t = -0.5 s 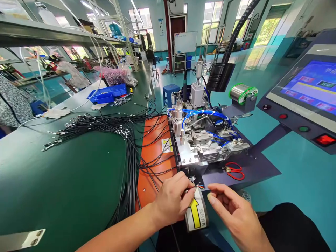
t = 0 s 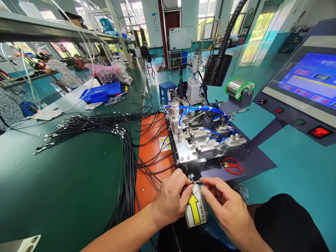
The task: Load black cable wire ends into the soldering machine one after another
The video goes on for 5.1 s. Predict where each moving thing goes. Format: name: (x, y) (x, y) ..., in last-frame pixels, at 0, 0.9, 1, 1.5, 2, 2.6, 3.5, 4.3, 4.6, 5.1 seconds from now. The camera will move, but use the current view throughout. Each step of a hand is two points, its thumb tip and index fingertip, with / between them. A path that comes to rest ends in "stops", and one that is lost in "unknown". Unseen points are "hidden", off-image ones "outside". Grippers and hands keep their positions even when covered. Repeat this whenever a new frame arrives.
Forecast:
black cable with stripped wire ends: (192, 183) (194, 183) (192, 182) (194, 182) (194, 182) (191, 176) (188, 175) stops
black cable with stripped wire ends: (175, 237) (176, 238) (176, 237) (177, 239) (176, 239) (170, 235) (168, 233) (169, 234) stops
left hand: (190, 186)/(190, 190) (190, 184)/(190, 189) (189, 184)/(189, 188) (190, 184)/(190, 189) (191, 184)/(190, 189) (184, 184)/(193, 181) (179, 182)/(188, 178) stops
right hand: (204, 189)/(200, 183) (199, 189)/(196, 191) (198, 191)/(194, 192) (201, 176)/(200, 189) (199, 176)/(200, 187) (198, 172)/(196, 179) (195, 171)/(194, 177) stops

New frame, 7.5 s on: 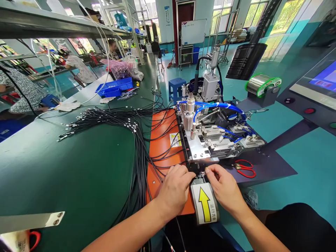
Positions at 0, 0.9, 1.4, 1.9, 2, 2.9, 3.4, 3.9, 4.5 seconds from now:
black cable with stripped wire ends: (197, 174) (195, 177) (169, 170) stops
black cable with stripped wire ends: (180, 232) hidden hidden (212, 191) (212, 190) (207, 182) stops
left hand: (190, 179)/(196, 178) (188, 186)/(193, 180) (199, 196)/(204, 195) (205, 195)/(213, 192) (205, 192)/(211, 190) (202, 190)/(204, 190) stops

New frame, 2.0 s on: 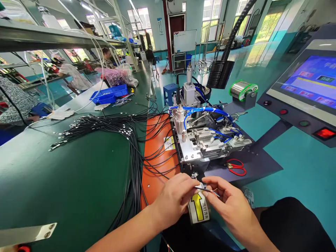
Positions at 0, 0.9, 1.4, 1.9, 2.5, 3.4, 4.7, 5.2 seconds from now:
black cable with stripped wire ends: (203, 189) (198, 182) (197, 182) (197, 183) (197, 182) (196, 181) (194, 180) (193, 180)
left hand: (196, 191)/(202, 188) (194, 189)/(196, 190) (193, 189)/(196, 190) (192, 189)/(194, 191) (193, 189)/(196, 189) (193, 189)/(195, 189) (192, 185)/(194, 186) (191, 185)/(193, 186)
right hand: (205, 190)/(201, 183) (209, 178)/(207, 187) (211, 176)/(208, 184) (212, 178)/(204, 180) (207, 182)/(201, 179) (208, 180)/(203, 178) (206, 173)/(204, 179) (200, 174)/(200, 179)

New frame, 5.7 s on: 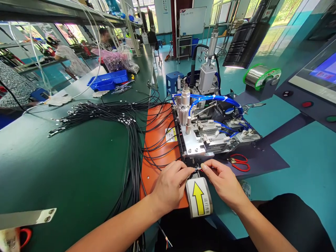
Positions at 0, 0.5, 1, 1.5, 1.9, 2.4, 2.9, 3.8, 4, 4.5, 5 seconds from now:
left hand: (187, 176)/(196, 172) (187, 174)/(195, 172) (187, 174)/(194, 172) (188, 173)/(193, 171) (188, 173)/(194, 171) (187, 174)/(193, 171) (187, 174)/(193, 172) (187, 175)/(194, 173) (187, 174)/(193, 172) (186, 174)/(190, 173) (185, 176)/(188, 176)
right hand: (202, 165)/(202, 172) (201, 164)/(202, 171) (201, 164)/(201, 171) (201, 165)/(201, 171) (201, 164)/(201, 171) (201, 164)/(201, 171) (203, 169)/(201, 176) (204, 168)/(198, 165) (204, 169)/(199, 166) (202, 165)/(202, 171) (204, 163)/(203, 169)

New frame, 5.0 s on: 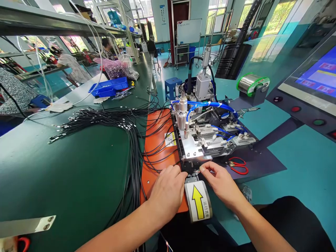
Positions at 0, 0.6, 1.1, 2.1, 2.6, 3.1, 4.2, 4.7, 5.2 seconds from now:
black cable with stripped wire ends: (190, 175) (163, 162) (163, 162) (163, 162) (163, 162) (163, 162) (163, 162) hidden hidden
black cable with stripped wire ends: (164, 238) (186, 208) (202, 187) (195, 180) (195, 180) (194, 179) (194, 177) (194, 172) (194, 172)
left hand: (184, 180)/(188, 179) (193, 195)/(196, 195) (198, 190)/(201, 187) (193, 184)/(192, 186) (192, 184)/(190, 187) (191, 182)/(190, 186) (193, 182)/(193, 183) (186, 180)/(195, 174) (186, 178)/(194, 174)
right hand: (202, 167)/(202, 173) (168, 240)/(166, 244) (205, 190)/(203, 184) (206, 188)/(201, 181) (202, 185)/(200, 187) (207, 178)/(203, 180) (201, 172)/(199, 177) (201, 168)/(200, 173) (201, 167)/(199, 173)

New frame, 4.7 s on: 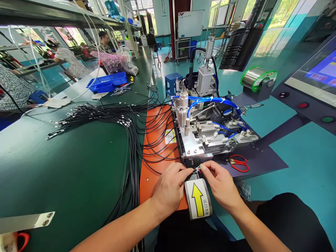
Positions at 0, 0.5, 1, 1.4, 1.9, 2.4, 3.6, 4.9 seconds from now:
left hand: (186, 177)/(195, 172) (186, 176)/(194, 171) (187, 176)/(194, 172) (188, 177)/(193, 172) (187, 177)/(194, 172) (187, 176)/(193, 172) (187, 177)/(193, 173) (184, 176)/(186, 177)

